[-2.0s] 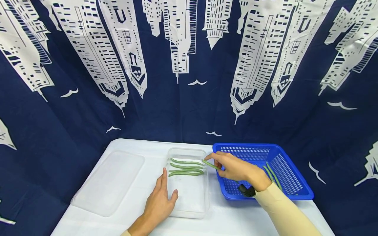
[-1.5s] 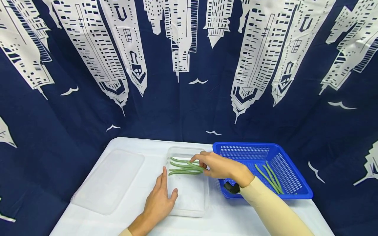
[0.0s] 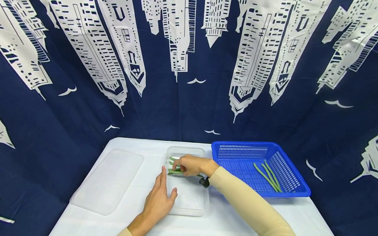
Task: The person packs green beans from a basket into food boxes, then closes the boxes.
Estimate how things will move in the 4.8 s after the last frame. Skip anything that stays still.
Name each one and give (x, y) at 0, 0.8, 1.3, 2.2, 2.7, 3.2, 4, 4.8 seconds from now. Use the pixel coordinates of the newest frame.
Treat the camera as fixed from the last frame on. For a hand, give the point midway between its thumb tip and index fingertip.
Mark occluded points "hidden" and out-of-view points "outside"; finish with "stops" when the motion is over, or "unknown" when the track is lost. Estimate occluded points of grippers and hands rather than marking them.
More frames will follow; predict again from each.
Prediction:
right hand: (183, 172) (182, 174) (186, 171) (212, 157) (238, 156) (255, 167) (262, 170) (262, 169)

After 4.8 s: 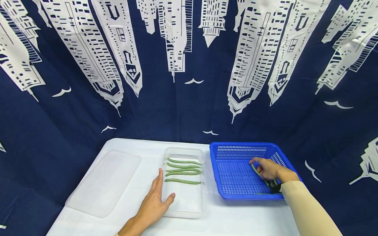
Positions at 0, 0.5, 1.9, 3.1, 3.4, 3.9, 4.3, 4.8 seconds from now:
green bean: (262, 176) (260, 176) (246, 172) (196, 168) (186, 168) (183, 171) (183, 174) (183, 179)
right hand: (260, 170) (256, 166) (238, 161) (190, 162) (182, 163) (179, 169) (179, 171) (182, 170)

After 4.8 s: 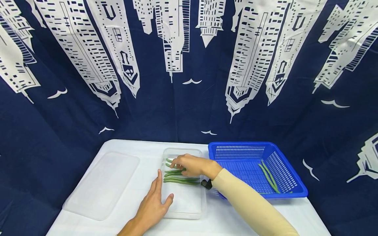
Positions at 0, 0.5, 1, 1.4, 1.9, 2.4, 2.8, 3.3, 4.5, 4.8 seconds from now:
green bean: (268, 178) (268, 178) (268, 178) (268, 178) (268, 178) (268, 178) (266, 178) (264, 178) (249, 169) (245, 167)
right hand: (181, 171) (189, 166) (207, 160) (225, 155) (247, 161) (260, 168) (262, 169) (261, 170) (244, 161) (238, 161)

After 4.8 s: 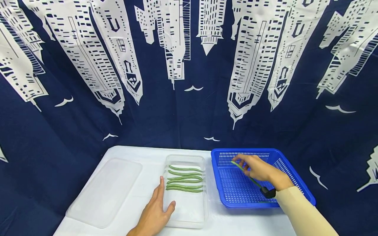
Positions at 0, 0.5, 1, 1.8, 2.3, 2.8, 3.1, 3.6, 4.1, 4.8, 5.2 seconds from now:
green bean: (247, 174) (239, 173) (227, 175) (201, 176) (188, 179) (185, 183) (184, 186) (184, 188) (184, 200) stops
right hand: (241, 167) (232, 167) (221, 169) (198, 174) (183, 177) (178, 181) (178, 183) (178, 185) (180, 184) (198, 176) (218, 169)

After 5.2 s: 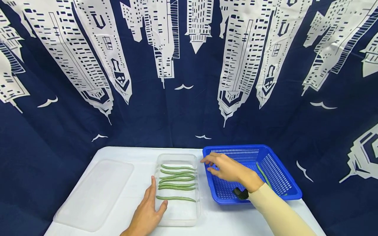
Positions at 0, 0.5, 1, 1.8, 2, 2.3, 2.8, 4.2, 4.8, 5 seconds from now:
green bean: (265, 176) (265, 176) (265, 176) (263, 180) (262, 180) (261, 180) (258, 178) (231, 175) (212, 173) (207, 173)
right hand: (209, 166) (241, 164) (257, 170) (258, 173) (259, 175) (259, 174) (254, 168) (224, 169) (208, 170) (203, 171)

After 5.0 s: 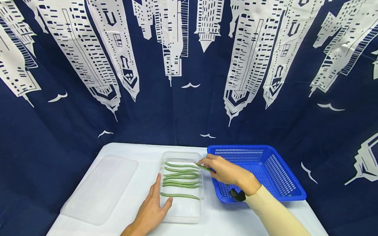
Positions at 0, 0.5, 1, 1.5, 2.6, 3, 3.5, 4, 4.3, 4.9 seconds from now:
green bean: (213, 172) (200, 173) (186, 176) (182, 182) (180, 187) stops
left hand: (171, 186) (171, 185) (171, 186) (170, 188) (171, 188) (170, 188) (141, 175) (109, 166) (102, 168) (104, 171)
right hand: (208, 169) (196, 170) (182, 174) (176, 181) (177, 183) (175, 182) (162, 175) (139, 176) (129, 179) (123, 187)

